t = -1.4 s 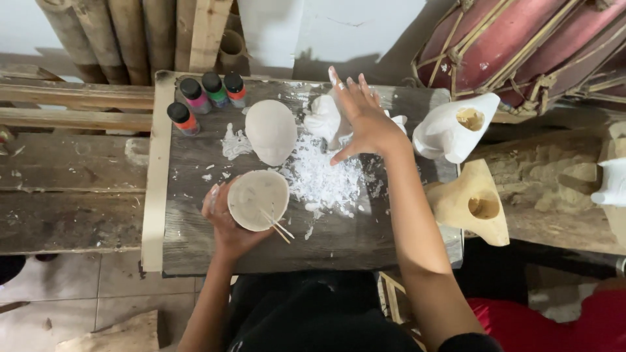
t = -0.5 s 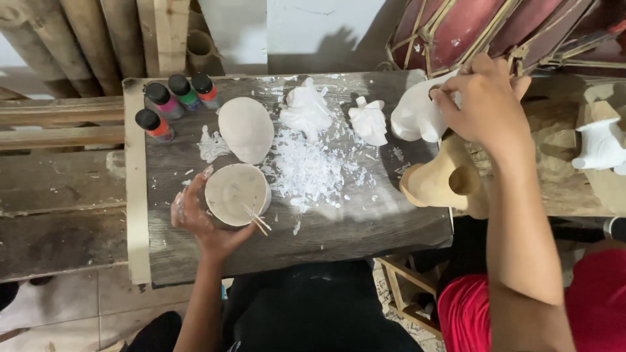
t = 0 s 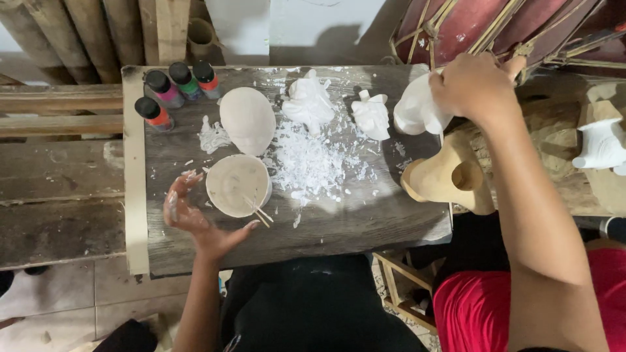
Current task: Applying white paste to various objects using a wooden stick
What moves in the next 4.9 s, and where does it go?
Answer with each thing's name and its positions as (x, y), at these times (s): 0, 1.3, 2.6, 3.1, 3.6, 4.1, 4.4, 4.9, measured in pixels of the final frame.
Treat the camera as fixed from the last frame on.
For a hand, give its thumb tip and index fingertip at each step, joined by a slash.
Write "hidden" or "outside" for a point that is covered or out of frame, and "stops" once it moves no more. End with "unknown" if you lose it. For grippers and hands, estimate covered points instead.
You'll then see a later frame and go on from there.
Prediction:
white-coated wooden puppet torso: (421, 106) (423, 100) (311, 150) (315, 157) (318, 153) (315, 154) (316, 152) (333, 159)
left hand: (255, 220)/(176, 195) (240, 218)/(168, 202) (238, 224)/(156, 215) (241, 221)/(162, 205) (244, 224)/(166, 204) (260, 219)/(187, 184) (266, 212)/(213, 175) (268, 214)/(205, 179)
right hand: (433, 73)/(458, 92) (415, 103)/(446, 103) (349, 141)/(353, 154) (353, 137)/(362, 158) (358, 185)/(351, 156) (340, 194)/(341, 157) (340, 190)/(343, 161) (400, 149)/(400, 115)

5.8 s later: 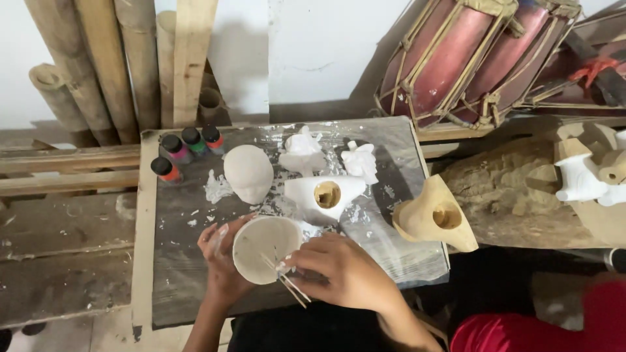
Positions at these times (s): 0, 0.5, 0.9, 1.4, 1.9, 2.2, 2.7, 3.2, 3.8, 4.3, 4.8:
white paste cup: (268, 249) (277, 246) (273, 223) (306, 128) (305, 131) (304, 140) (297, 163) (295, 167) (293, 164) (251, 206) (254, 221)
paste-covered blue paintbrush: hidden hidden (301, 224) (342, 155) (327, 152) (317, 173) (317, 159) (303, 171) (303, 173) (371, 190) (375, 211)
pair of thin wooden sticks: (291, 286) (309, 276) (348, 253) (383, 178) (361, 205) (348, 221) (343, 245) (349, 239) (344, 237) (290, 260) (278, 253)
left hand: (277, 262)/(230, 233) (271, 251)/(235, 230) (267, 220)/(219, 219) (284, 113)/(231, 102) (298, 133)/(243, 104) (296, 137)/(255, 112) (297, 169)/(256, 134) (292, 167)/(261, 141) (285, 169)/(252, 144) (264, 221)/(193, 191) (272, 244)/(218, 216)
right hand: (287, 282)/(287, 268) (291, 283)/(300, 267) (317, 255)/(321, 237) (374, 177)/(396, 137) (342, 204)/(347, 171) (348, 232)/(328, 190) (334, 178)/(326, 166) (332, 178)/(319, 175) (337, 177)/(320, 181) (426, 184)/(418, 184) (422, 217)/(418, 219)

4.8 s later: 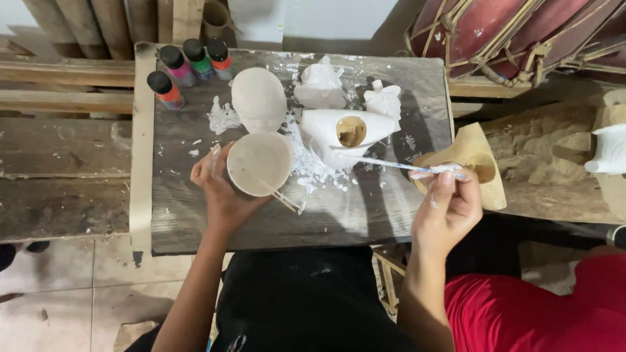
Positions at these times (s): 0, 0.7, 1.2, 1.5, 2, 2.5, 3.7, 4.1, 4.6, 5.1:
white paste cup: (259, 163) (248, 159) stops
paste-covered blue paintbrush: (396, 164) (387, 178) (383, 186) (386, 187) (381, 184) (377, 192) (365, 192) (370, 183) (374, 187) (376, 194)
pair of thin wooden sticks: (284, 199) (261, 190) stops
left hand: (276, 190)/(220, 153) (276, 196)/(218, 153) (276, 193)/(196, 159) (275, 194)/(198, 162) (275, 196)/(204, 164) stops
right hand: (450, 175)/(443, 178) (422, 189)/(415, 187) (413, 203)/(407, 197) (413, 201)/(408, 195) (406, 198)/(401, 193) (404, 213)/(403, 206) (390, 212)/(388, 205) (397, 207)/(395, 197) (400, 208)/(399, 200) (406, 211)/(399, 204)

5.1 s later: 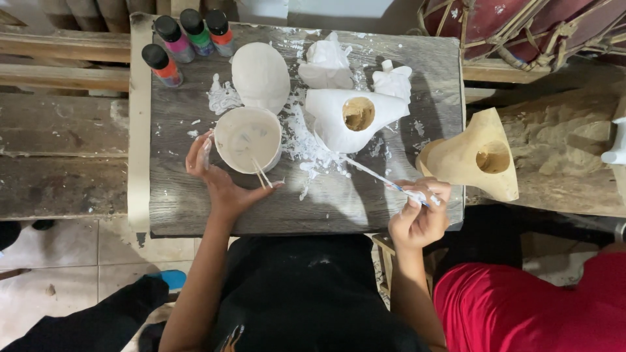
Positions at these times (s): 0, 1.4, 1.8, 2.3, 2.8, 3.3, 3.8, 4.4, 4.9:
white paste cup: (247, 140) (254, 152) (296, 172) (301, 171) (310, 172) (282, 163) (266, 154) stops
paste-covered blue paintbrush: (382, 180) (400, 179) (343, 181) (319, 183) (325, 182) (408, 173) (407, 166) (386, 175) (403, 171)
pair of thin wooden sticks: (261, 173) (268, 194) (320, 225) (333, 236) (336, 235) (299, 206) (276, 190) (282, 193) (281, 193)
left hand: (279, 180)/(205, 143) (276, 177)/(212, 149) (296, 175)/(257, 176) (300, 175)/(265, 181) (308, 178)/(268, 180) (296, 184)/(247, 147) (285, 184)/(237, 150) (287, 185)/(229, 149) (286, 185)/(222, 150)
right hand: (413, 198)/(407, 191) (436, 200)/(431, 192) (355, 194)/(345, 191) (335, 194)/(323, 192) (349, 193)/(332, 191) (458, 184)/(452, 180) (449, 184)/(444, 178) (415, 188)/(408, 186) (440, 191)/(435, 187)

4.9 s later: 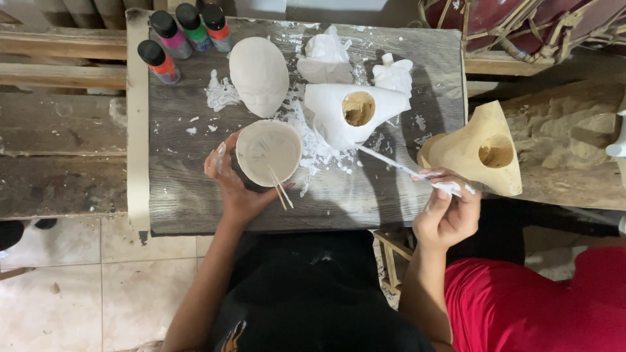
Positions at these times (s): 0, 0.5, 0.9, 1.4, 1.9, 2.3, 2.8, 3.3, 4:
white paste cup: (268, 154) (269, 153) (268, 154) (266, 154) (268, 155) (270, 153) (278, 158) (281, 170) (283, 168)
paste-covered blue paintbrush: (404, 168) (408, 166) (406, 168) (422, 156) (409, 170) (333, 162) (393, 171) (382, 168) (367, 164)
pair of thin wooden sticks: (281, 192) (281, 193) (280, 193) (278, 192) (281, 195) (284, 191) (290, 196) (324, 235) (302, 216)
left hand: (286, 183)/(221, 149) (289, 185)/(223, 149) (288, 188)/(224, 154) (289, 188)/(237, 144) (291, 191)/(219, 148) (291, 187)/(224, 152) (294, 182)/(236, 144) (293, 188)/(252, 201) (299, 192)/(249, 150)
right hand: (442, 188)/(437, 184) (449, 185)/(444, 182) (448, 186)/(442, 182) (465, 175)/(458, 170) (447, 186)/(442, 181) (368, 171)/(358, 168) (425, 177)/(416, 175) (328, 186)/(314, 185) (422, 167)/(413, 163)

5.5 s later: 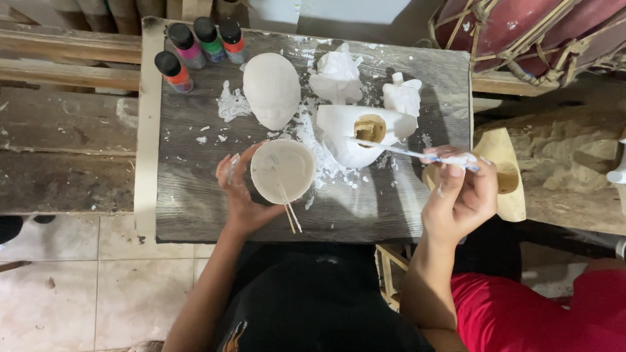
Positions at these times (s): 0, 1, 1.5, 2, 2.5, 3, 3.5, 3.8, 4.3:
paste-covered blue paintbrush: (411, 154) (402, 172) (417, 164) (413, 143) (409, 140) (405, 131) (404, 172) (396, 150) (398, 172)
right hand: (462, 164)/(453, 163) (441, 183)/(435, 182) (463, 179)/(456, 174) (469, 158)/(464, 155) (458, 154)/(453, 150) (452, 143)/(443, 139) (440, 186)/(431, 181) (436, 166)/(427, 163) (432, 184)/(424, 180)

